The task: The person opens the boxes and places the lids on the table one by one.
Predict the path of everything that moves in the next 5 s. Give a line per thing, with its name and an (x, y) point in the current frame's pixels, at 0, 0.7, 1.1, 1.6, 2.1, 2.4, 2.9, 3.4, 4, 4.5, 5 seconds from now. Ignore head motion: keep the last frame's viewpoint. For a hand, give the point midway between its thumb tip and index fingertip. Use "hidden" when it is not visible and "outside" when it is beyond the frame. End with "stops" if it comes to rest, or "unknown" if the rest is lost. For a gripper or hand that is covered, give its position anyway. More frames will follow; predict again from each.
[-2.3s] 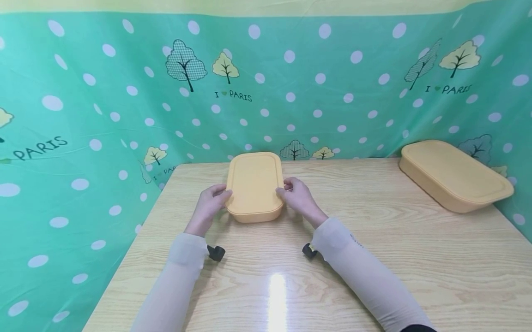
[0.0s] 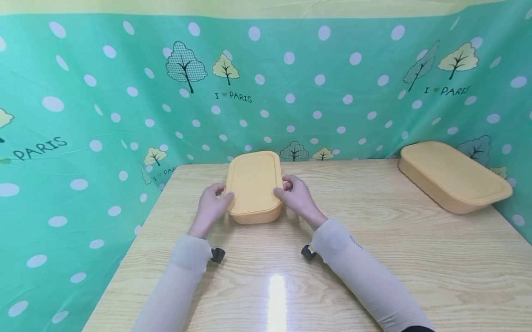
left hand: (225, 189) (239, 189) (247, 194) (256, 206) (257, 212) (256, 211) (256, 213) (256, 212) (255, 211) (253, 209) (252, 206)

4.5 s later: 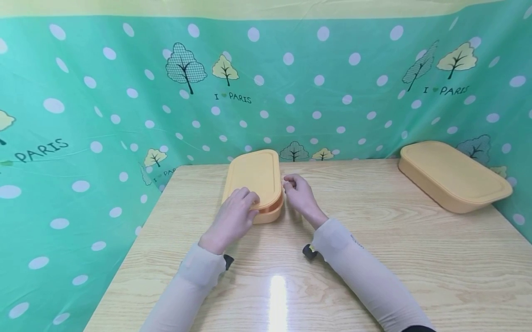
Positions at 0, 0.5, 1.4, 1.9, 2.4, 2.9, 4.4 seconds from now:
small yellow box lid: (252, 180) (251, 178) (250, 176) (249, 173) stops
left hand: (253, 209) (252, 207) (251, 203) (247, 199) (246, 197) (245, 198) (232, 196)
right hand: (282, 180) (280, 183) (279, 188) stops

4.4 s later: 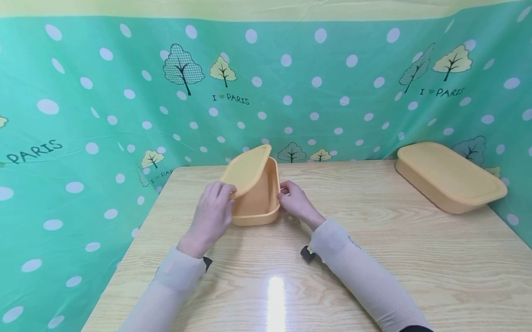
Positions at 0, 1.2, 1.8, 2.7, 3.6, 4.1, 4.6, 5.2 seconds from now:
small yellow box lid: (245, 172) (238, 166) (231, 165) (222, 167) (218, 168) stops
left hand: (230, 197) (222, 197) (217, 196) (210, 195) (207, 195) stops

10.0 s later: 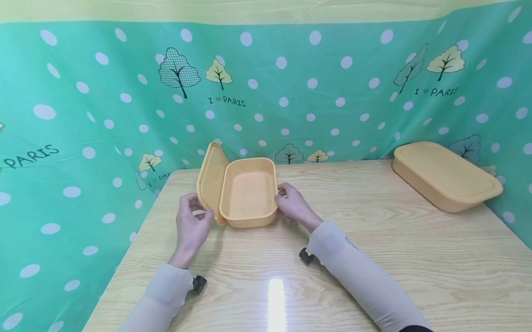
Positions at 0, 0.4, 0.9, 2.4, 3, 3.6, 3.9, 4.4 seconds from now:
small yellow box lid: (212, 182) (211, 182) (209, 183) (204, 185) (202, 186) (200, 187) stops
left hand: (200, 204) (198, 203) (194, 202) (178, 201) (174, 203) (170, 203) (168, 204) (165, 207)

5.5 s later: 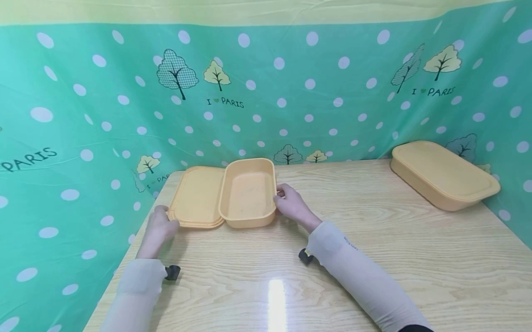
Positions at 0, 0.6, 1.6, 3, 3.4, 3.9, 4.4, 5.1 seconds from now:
left hand: (161, 218) (164, 220) (169, 229) (180, 213) (205, 198) (239, 190) (267, 186) (293, 189)
right hand: (271, 193) (271, 193) (271, 193) (280, 187) (295, 186) (319, 182) (352, 172) (390, 164)

